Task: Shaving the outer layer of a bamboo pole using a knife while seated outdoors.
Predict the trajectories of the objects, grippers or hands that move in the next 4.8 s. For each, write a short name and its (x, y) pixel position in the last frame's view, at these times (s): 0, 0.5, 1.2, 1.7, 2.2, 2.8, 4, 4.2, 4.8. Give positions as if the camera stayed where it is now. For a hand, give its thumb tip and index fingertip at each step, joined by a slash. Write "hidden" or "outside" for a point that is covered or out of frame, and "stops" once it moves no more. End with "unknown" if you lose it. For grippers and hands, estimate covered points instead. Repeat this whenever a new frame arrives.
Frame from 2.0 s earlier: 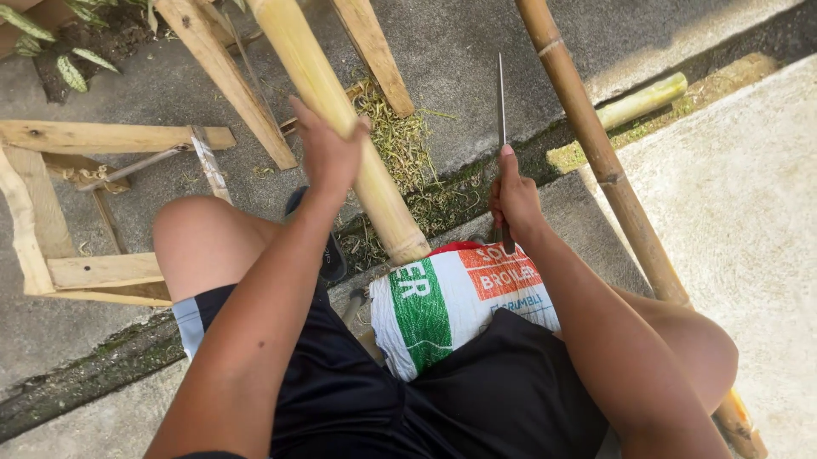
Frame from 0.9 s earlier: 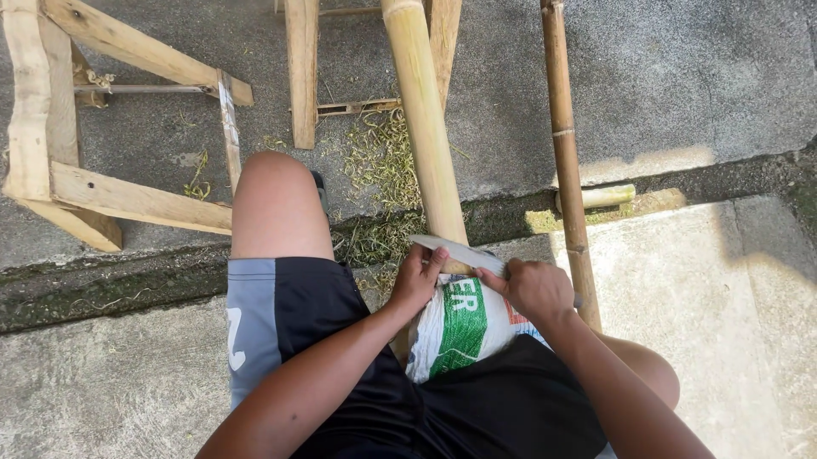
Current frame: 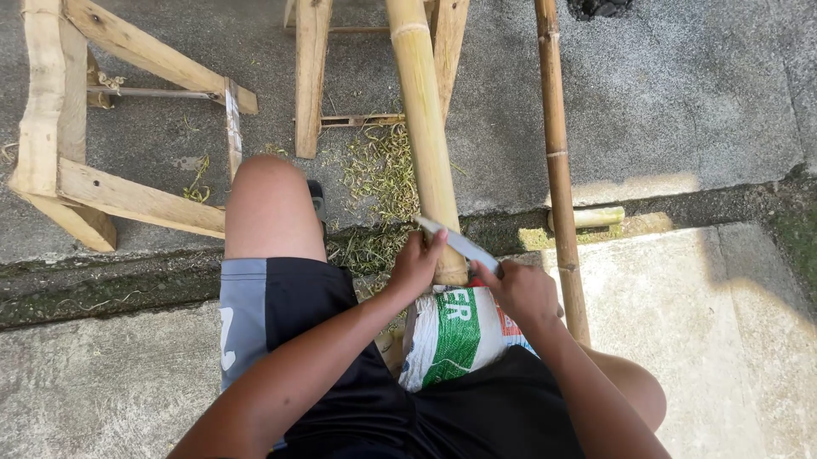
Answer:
thick pale bamboo pole: (426, 134) (428, 146) (424, 142) (432, 141) (418, 136) (426, 138) (427, 137) (431, 138) (435, 149)
long knife with dark handle: (477, 255) (482, 262) (474, 231) (482, 236) (464, 247) (456, 195) (552, 246) (552, 227) (485, 299)
left hand: (443, 233)/(435, 244) (430, 246)/(441, 261) (431, 239)/(439, 243) (442, 222)/(440, 243) (421, 225)/(425, 218) (428, 176)/(431, 199) (468, 230)/(457, 190) (468, 302)/(464, 284) (440, 288)/(448, 285)
right hand: (472, 267)/(505, 287) (467, 273)/(508, 290) (478, 242)/(497, 282) (472, 247)/(511, 267) (455, 257)/(495, 272) (450, 202)/(480, 234) (565, 242)/(541, 275) (572, 229)/(540, 260) (480, 314)/(523, 323)

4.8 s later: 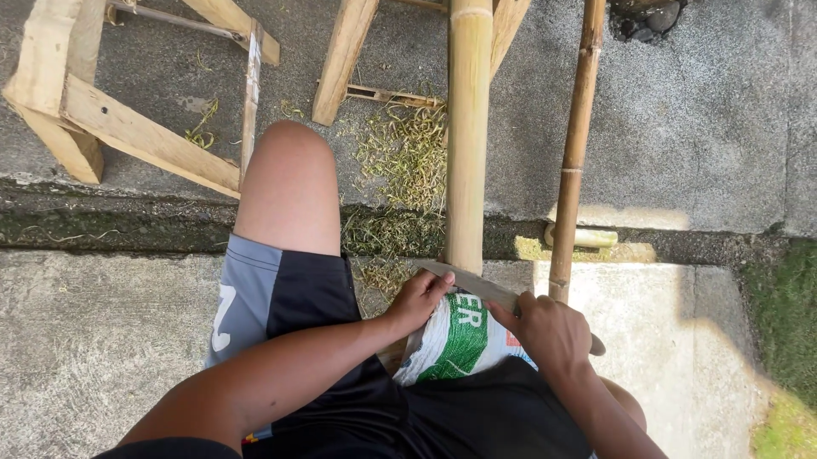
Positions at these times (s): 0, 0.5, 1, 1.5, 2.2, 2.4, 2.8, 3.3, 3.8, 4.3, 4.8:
long knife with dark handle: (495, 295) (500, 296) (493, 274) (496, 291) (493, 284) (496, 290) (489, 269) (490, 287) (490, 292) (490, 290) (485, 287)
left hand: (450, 277)/(455, 275) (453, 275)/(459, 280) (447, 260)/(456, 279) (452, 271)/(456, 278) (448, 267)/(457, 280) (450, 270)/(455, 280) (446, 252)/(452, 277) (445, 265)/(456, 279) stops
right hand: (490, 310)/(529, 324) (490, 308)/(533, 327) (484, 287)/(524, 303) (489, 305)/(529, 321) (487, 297)/(526, 315) (486, 303)/(526, 319) (483, 281)/(521, 300) (479, 297)/(521, 315) (479, 302)/(518, 322) (481, 302)/(520, 324) (476, 296)/(514, 318)

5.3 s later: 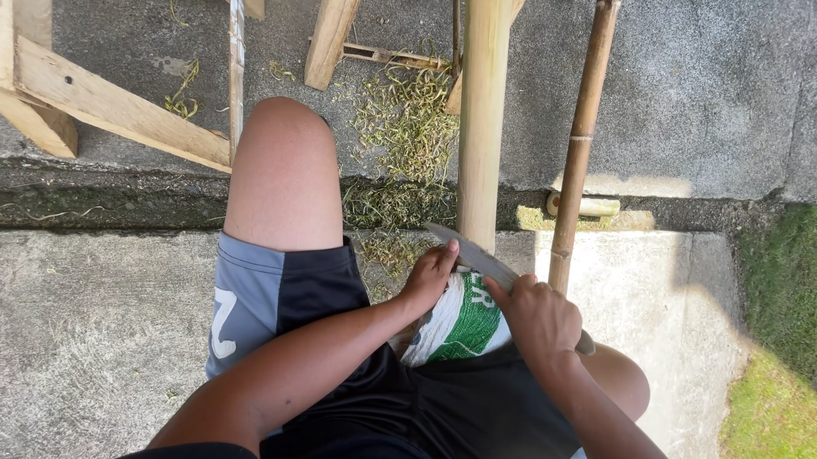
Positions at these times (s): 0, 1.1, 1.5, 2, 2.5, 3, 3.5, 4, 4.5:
thick pale bamboo pole: (483, 125) (488, 122) (484, 128) (491, 115) (489, 102) (485, 76) (484, 77) (467, 74) (493, 70)
long knife with dark handle: (495, 272) (495, 264) (491, 265) (574, 281) (613, 268) (631, 266) (614, 257) (610, 251) (561, 232)
left hand: (453, 241)/(466, 264) (447, 237)/(468, 258) (446, 241)/(465, 269) (518, 141)/(485, 146) (505, 234)/(475, 224) (524, 23)/outside outside outside (517, 155)/(474, 149)
right hand: (486, 287)/(526, 308) (482, 270)/(522, 295) (481, 273)/(518, 299) (574, 282)/(552, 313) (594, 270)/(585, 292) (613, 270)/(603, 291) (599, 261)/(590, 283) (595, 258)/(586, 279) (545, 272)/(544, 278)

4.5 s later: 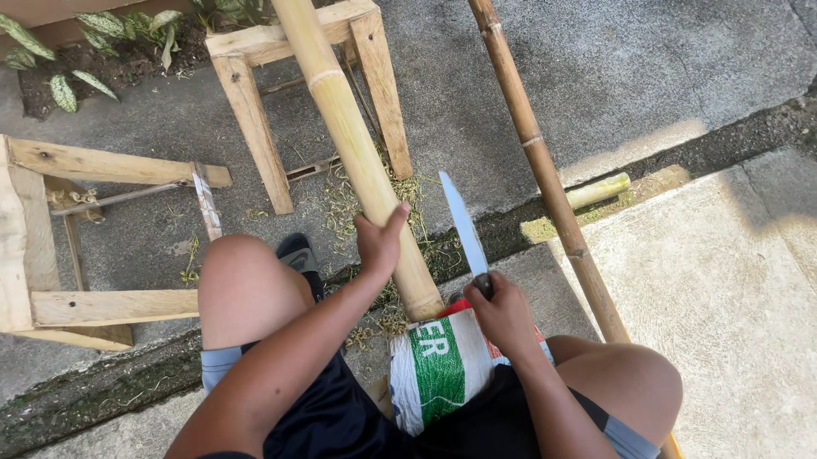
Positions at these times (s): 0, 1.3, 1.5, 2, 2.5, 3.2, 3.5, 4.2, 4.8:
thick pale bamboo pole: (359, 156) (353, 160) (351, 159) (362, 174) (350, 160) (344, 137) (353, 120) (349, 125) (367, 116)
long knife with dark handle: (472, 250) (462, 253) (466, 253) (455, 319) (522, 241) (529, 236) (495, 215) (508, 283) (508, 303)
white printed feed sack: (451, 363) (451, 363) (451, 363) (470, 393) (470, 362) stops
left hand: (405, 205)/(381, 212) (426, 273)/(417, 283) (432, 292)/(395, 266) (458, 364)/(438, 351) (428, 275)/(402, 263) (426, 279)/(403, 266) (434, 276)/(412, 260) (418, 264)/(385, 261) (398, 107)/(350, 110)
right hand: (470, 289)/(478, 294) (460, 294)/(472, 298) (467, 294)/(474, 296) (472, 339)/(492, 336) (504, 276)/(527, 296) (510, 258)/(516, 284) (493, 240)/(504, 272) (488, 303)/(488, 309) (492, 338)/(502, 343)

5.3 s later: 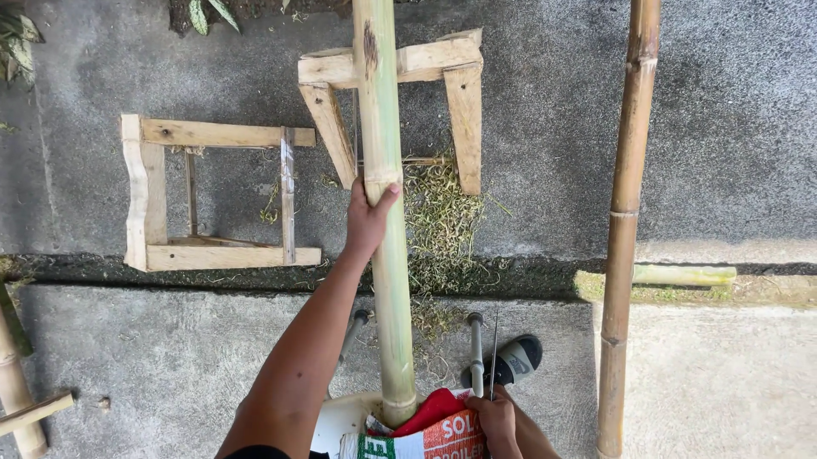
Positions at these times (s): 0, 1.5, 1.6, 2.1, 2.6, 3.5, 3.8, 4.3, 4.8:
thick pale bamboo pole: (384, 185) (386, 141) (395, 139) (415, 121) (388, 90) (389, 91) (393, 92) (391, 88) (395, 93)
long knife with dark handle: (493, 367) (512, 197) (490, 173) (400, 78) (396, 88) (398, 71) (398, 68) (391, 77) (391, 91)
left hand: (396, 187)/(377, 172) (413, 225)/(390, 234) (420, 234)/(390, 239) (421, 239)/(381, 228) (402, 124)/(361, 125) (406, 120)/(371, 123) (406, 123)/(373, 125) (404, 120)/(372, 121) (407, 127)/(375, 133)
right hand: (468, 401)/(474, 397) (522, 218)/(533, 247) (493, 187)/(505, 217) (409, 78)/(443, 74) (398, 87)/(431, 71) (404, 89)/(434, 70) (405, 65)/(443, 62) (397, 61)/(432, 66) (395, 78)/(430, 69)

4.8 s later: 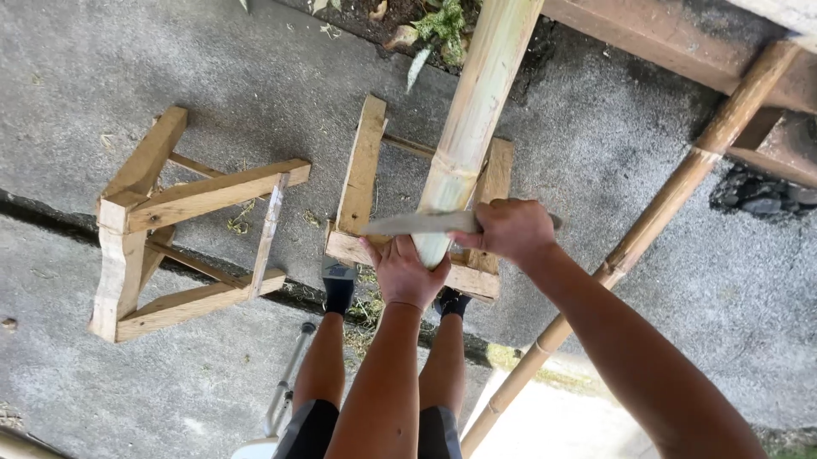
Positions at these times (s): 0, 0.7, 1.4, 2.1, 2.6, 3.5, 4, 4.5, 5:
long knife with dark handle: (449, 223) (450, 215) (458, 197) (467, 187) (452, 217) (470, 194) (466, 205) (456, 213) (456, 208)
right hand: (462, 219)/(501, 228) (462, 210)/(506, 215) (472, 191)/(518, 217) (485, 186)/(515, 207) (471, 205)/(497, 222) (483, 214)/(506, 219) (484, 213)/(501, 219) (482, 209)/(498, 210) (471, 202)/(502, 214)

